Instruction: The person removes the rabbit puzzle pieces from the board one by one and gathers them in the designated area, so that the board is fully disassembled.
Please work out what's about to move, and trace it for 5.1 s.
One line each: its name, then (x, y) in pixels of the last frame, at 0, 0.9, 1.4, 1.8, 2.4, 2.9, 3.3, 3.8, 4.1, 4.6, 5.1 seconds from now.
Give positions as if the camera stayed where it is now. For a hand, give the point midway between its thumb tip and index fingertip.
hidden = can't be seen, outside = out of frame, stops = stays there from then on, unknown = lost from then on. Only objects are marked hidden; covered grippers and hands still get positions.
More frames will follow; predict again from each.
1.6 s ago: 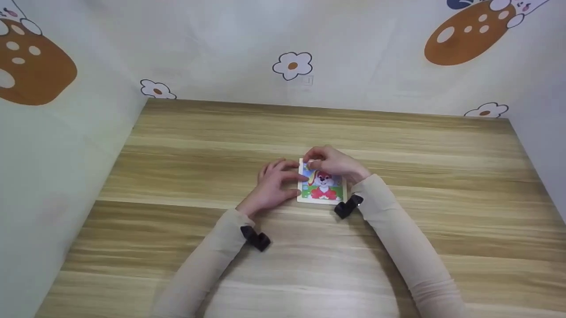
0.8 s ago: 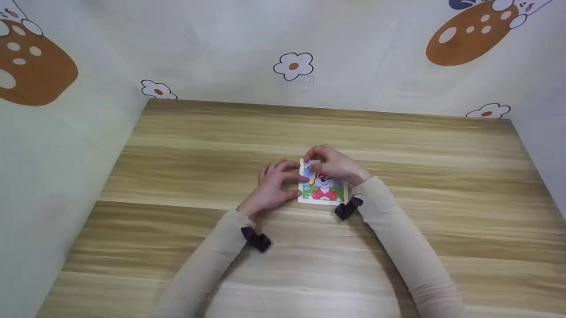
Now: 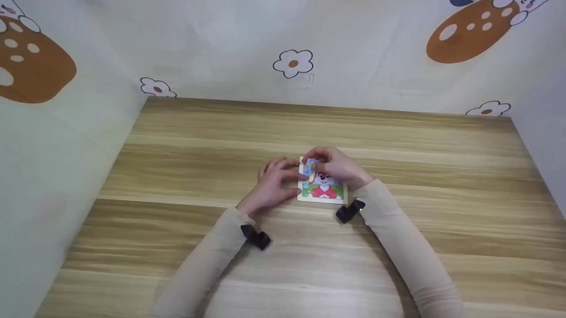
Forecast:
blue puzzle piece with sun: (310, 165) (316, 161) (343, 160) (359, 155) (372, 151) stops
left hand: (300, 188) (300, 188) (300, 188) (300, 188) (300, 188) (300, 188) (300, 188) (302, 183) (310, 183) (313, 189) (313, 190)
right hand: (304, 166) (312, 158) (339, 155) (356, 151) (369, 147) (367, 147) (366, 148) (366, 144) (364, 146) (347, 157) (328, 164)

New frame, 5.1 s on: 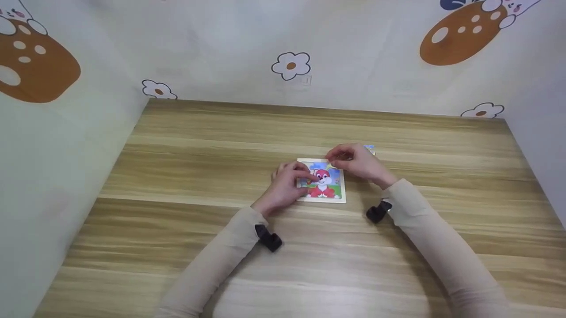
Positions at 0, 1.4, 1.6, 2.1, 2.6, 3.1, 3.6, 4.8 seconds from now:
blue and red puzzle piece: (320, 167) (320, 167) (321, 167) (321, 167) (321, 166) (322, 164) (328, 165) (362, 158)
right hand: (325, 164) (318, 168) (319, 167) (319, 167) (318, 164) (319, 162) (324, 161) (360, 155)

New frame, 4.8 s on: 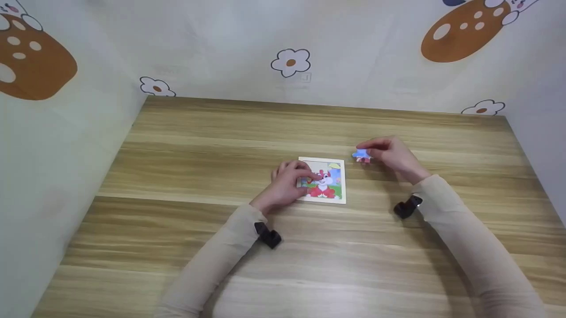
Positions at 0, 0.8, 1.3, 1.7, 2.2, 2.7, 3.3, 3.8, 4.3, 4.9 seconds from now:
blue and red puzzle piece: (363, 155) (383, 149) (386, 146) (384, 148) (382, 148) (381, 149) (380, 149) (379, 149) hidden hidden
left hand: (311, 188) (311, 188) (310, 189) (311, 188) (311, 189) (311, 188) (311, 188) (311, 188) (321, 187) (323, 189)
right hand: (360, 153) (382, 146) (384, 143) (382, 145) (380, 146) (380, 147) (379, 149) (380, 148) (369, 148) (346, 158)

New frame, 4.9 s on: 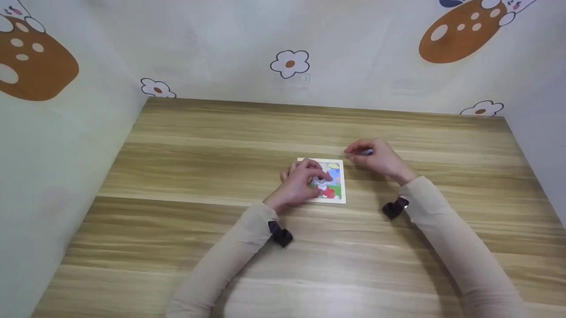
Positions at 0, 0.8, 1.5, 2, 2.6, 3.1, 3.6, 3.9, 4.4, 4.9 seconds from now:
blue puzzle piece with yellow ear: (333, 168) (333, 168) (335, 172) (336, 170) (336, 170) (344, 166) (373, 161) (391, 156) (399, 152) (400, 152)
right hand: (345, 158) (326, 172) (329, 176) (329, 177) (329, 167) (342, 161) (371, 157) (390, 151) (398, 147) (397, 147)

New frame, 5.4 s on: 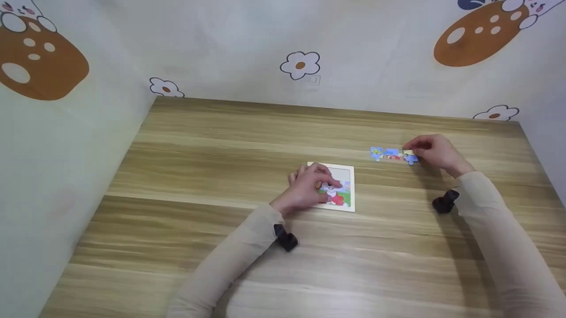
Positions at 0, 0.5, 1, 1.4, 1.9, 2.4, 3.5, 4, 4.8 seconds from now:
right hand: (406, 152) (405, 156) (406, 156) (406, 156) (404, 153) (378, 162) (343, 184) stops

